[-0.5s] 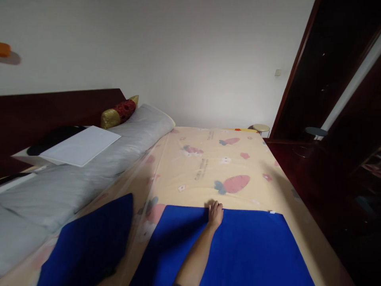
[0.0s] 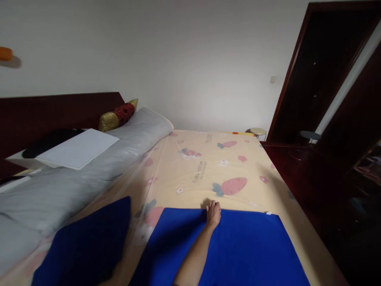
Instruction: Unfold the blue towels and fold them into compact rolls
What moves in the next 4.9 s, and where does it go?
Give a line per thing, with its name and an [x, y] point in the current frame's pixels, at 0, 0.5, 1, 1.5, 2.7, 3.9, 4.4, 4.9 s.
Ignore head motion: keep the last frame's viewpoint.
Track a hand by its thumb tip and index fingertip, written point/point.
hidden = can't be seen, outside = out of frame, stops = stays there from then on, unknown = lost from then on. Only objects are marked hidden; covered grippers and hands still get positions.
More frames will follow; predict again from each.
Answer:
blue towel with white tag: [221, 249] [216, 240] [217, 256] [222, 275] [224, 280] [221, 235] [221, 241] [221, 242]
left hand: [219, 211]/[221, 209] [199, 192]/[200, 194] [162, 240]/[167, 226] [162, 252]/[165, 240] [168, 249]/[168, 240] outside outside [187, 285]/[190, 284]
right hand: [210, 231]/[211, 223] [260, 261]/[261, 248] [292, 259]/[281, 241] [287, 273]/[281, 252] [286, 266]/[279, 254] outside unknown

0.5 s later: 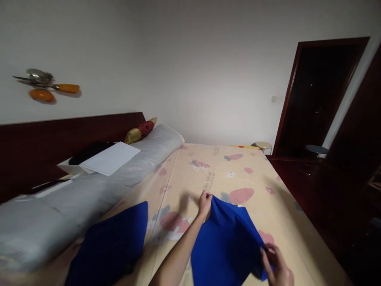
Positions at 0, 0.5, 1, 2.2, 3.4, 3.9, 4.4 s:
blue towel with white tag: [226, 241] [228, 246] [232, 265] [234, 271] [230, 242] [230, 248] [230, 249]
left hand: [211, 195]/[212, 197] [190, 219]/[191, 213] [189, 229]/[189, 224] [193, 227]/[191, 225] [193, 283]/[194, 285] outside [201, 279]/[203, 279]
right hand: [265, 249]/[266, 242] [286, 235]/[280, 228] [284, 249]/[281, 239] [284, 246]/[280, 242] outside unknown

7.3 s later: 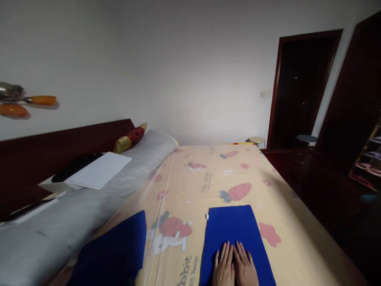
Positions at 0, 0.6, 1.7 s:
left hand: [227, 266]/[233, 247] [227, 232]/[227, 219] [216, 223]/[216, 213]
right hand: [237, 264]/[231, 247] [231, 232]/[229, 221] [237, 222]/[241, 214]

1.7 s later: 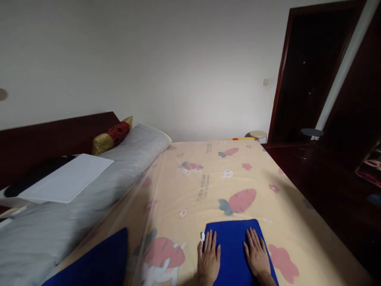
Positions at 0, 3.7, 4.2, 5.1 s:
blue towel with white tag: [237, 264] hidden [239, 276] [241, 275]

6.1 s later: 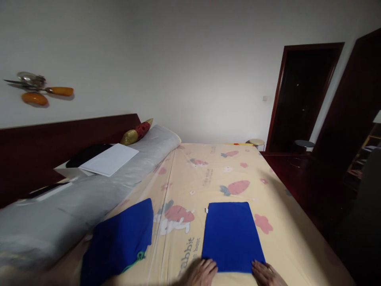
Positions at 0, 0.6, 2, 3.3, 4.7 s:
left hand: [211, 279]/[221, 268] [205, 273]/[209, 269] [214, 280]/[225, 273] [209, 261]/[213, 254] [215, 269]/[221, 259]
right hand: [258, 282]/[249, 271] [263, 274]/[259, 267] [256, 278]/[249, 273] [250, 267]/[246, 255] [251, 262]/[246, 257]

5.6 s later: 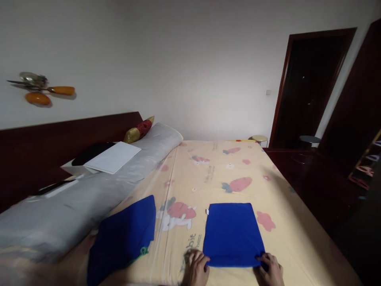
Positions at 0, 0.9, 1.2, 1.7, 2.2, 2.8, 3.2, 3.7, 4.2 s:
left hand: [203, 266]/[210, 262] [210, 258]/[214, 244] [220, 258]/[227, 243] [212, 253]/[213, 241] [222, 269]/[228, 256] [209, 271]/[221, 254] [206, 269]/[217, 253] [205, 260]/[212, 252] [227, 261]/[233, 245]
right hand: [260, 264]/[256, 258] [249, 258]/[247, 247] [236, 259]/[233, 248] [257, 253]/[255, 243] [244, 269]/[235, 256] [258, 269]/[251, 255] [258, 267]/[255, 257] [259, 258]/[257, 257] [242, 258]/[236, 247]

